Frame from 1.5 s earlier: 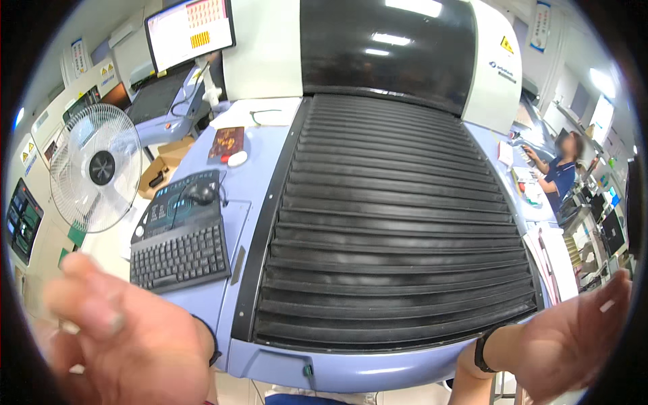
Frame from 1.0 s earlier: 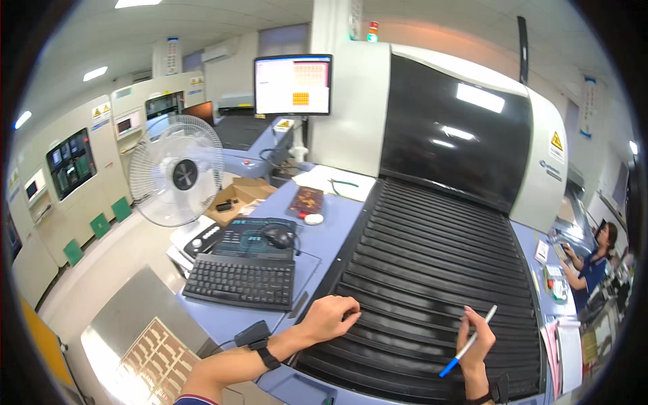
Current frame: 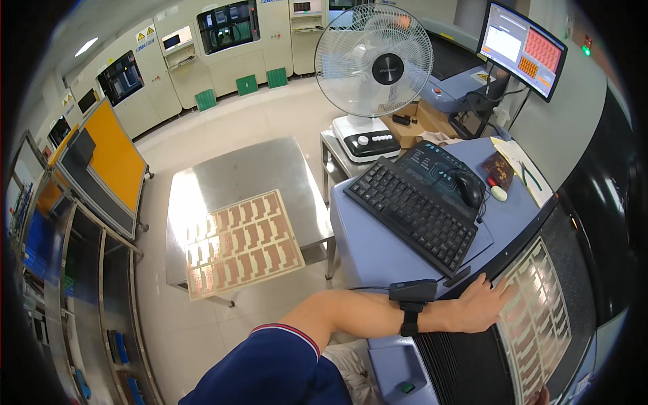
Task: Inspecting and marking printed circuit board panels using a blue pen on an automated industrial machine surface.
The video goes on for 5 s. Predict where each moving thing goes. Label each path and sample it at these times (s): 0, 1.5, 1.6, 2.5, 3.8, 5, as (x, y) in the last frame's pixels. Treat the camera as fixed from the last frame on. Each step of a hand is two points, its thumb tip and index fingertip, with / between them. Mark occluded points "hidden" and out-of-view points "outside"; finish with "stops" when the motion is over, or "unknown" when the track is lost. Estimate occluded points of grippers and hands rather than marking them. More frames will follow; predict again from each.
copper circuit board panel: (535, 319) (460, 277) (465, 280) (451, 313) (222, 241) hidden
left hand: (492, 314)/(508, 283) (400, 363)/(426, 321) (394, 363)/(419, 321) (378, 308)/(385, 256) (211, 274)/(215, 271) (291, 256)/(294, 242)
right hand: (541, 391)/(546, 389) outside outside outside outside unknown

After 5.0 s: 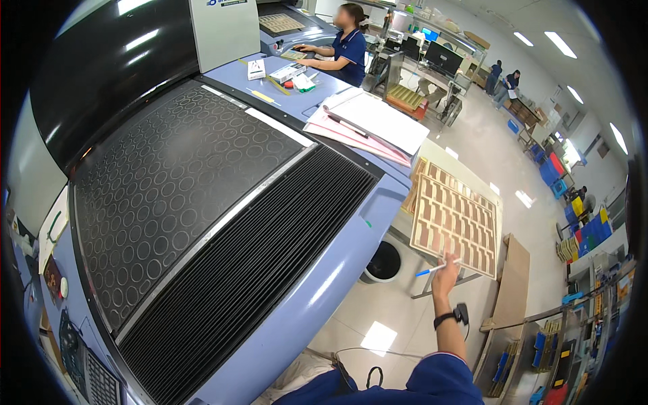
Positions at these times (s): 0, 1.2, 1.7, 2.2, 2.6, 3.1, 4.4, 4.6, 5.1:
white pen with blue cap: (437, 267) (411, 308) (392, 296) (235, 304) (164, 241) (185, 295) (193, 323) (195, 322) (201, 323)
copper circuit board panel: (456, 225) (431, 113) (180, 185) (108, 317) (120, 193) (117, 245) (61, 217) (61, 217) hidden
left hand: outside outside outside outside outside outside (164, 325)/(157, 320) (168, 326)/(160, 320) (177, 327)/(171, 324)
right hand: (440, 261)/(449, 252) (385, 257)/(380, 251) (348, 281)/(334, 234) (161, 304)/(155, 231) (154, 246)/(143, 215) (171, 303)/(156, 267) (177, 316)/(164, 315) (179, 317)/(167, 316) (185, 316)/(175, 316)

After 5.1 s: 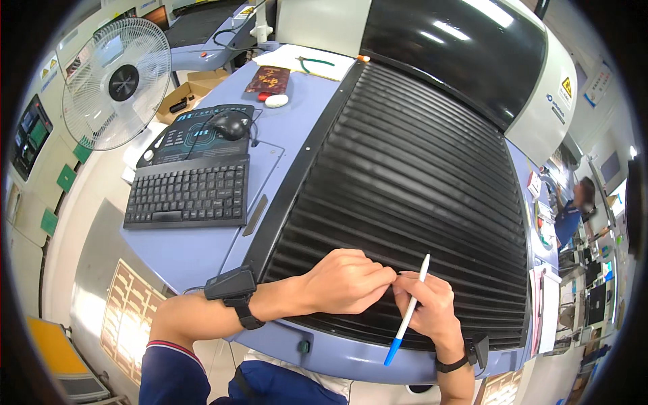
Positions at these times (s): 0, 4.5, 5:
white pen with blue cap: (408, 310) (500, 329) (464, 250)
left hand: (382, 285)/(385, 280) (311, 294)/(311, 299) (355, 228)/(349, 220)
right hand: (398, 288)/(399, 283) (502, 278)/(523, 273) (456, 235)/(464, 224)

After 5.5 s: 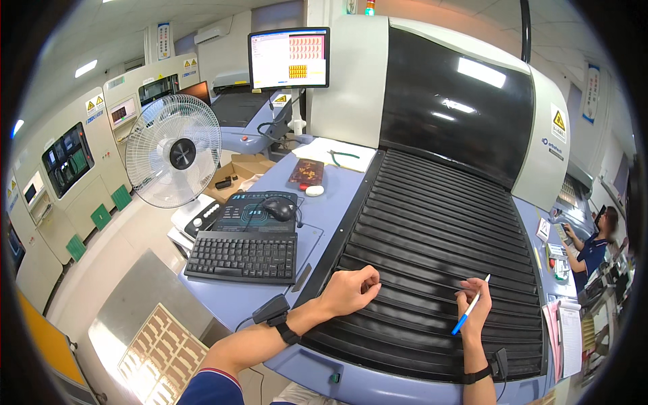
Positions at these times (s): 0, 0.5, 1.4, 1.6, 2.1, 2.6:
white pen with blue cap: (472, 305) (479, 302) (494, 299) (498, 299) (506, 295) (477, 294)
copper circuit board panel: hidden hidden (369, 201) (369, 201) (395, 260) (400, 247)
left hand: (379, 285)/(374, 281) (381, 285)/(377, 280) (379, 272)/(376, 268) (379, 269)/(376, 265) (374, 270)/(363, 247) (372, 244)/(361, 224)
right hand: (463, 294)/(468, 281) (469, 289)/(475, 277) (481, 276)/(488, 273) (487, 276)/(495, 273) (494, 275)/(503, 267) (467, 287)/(473, 270)

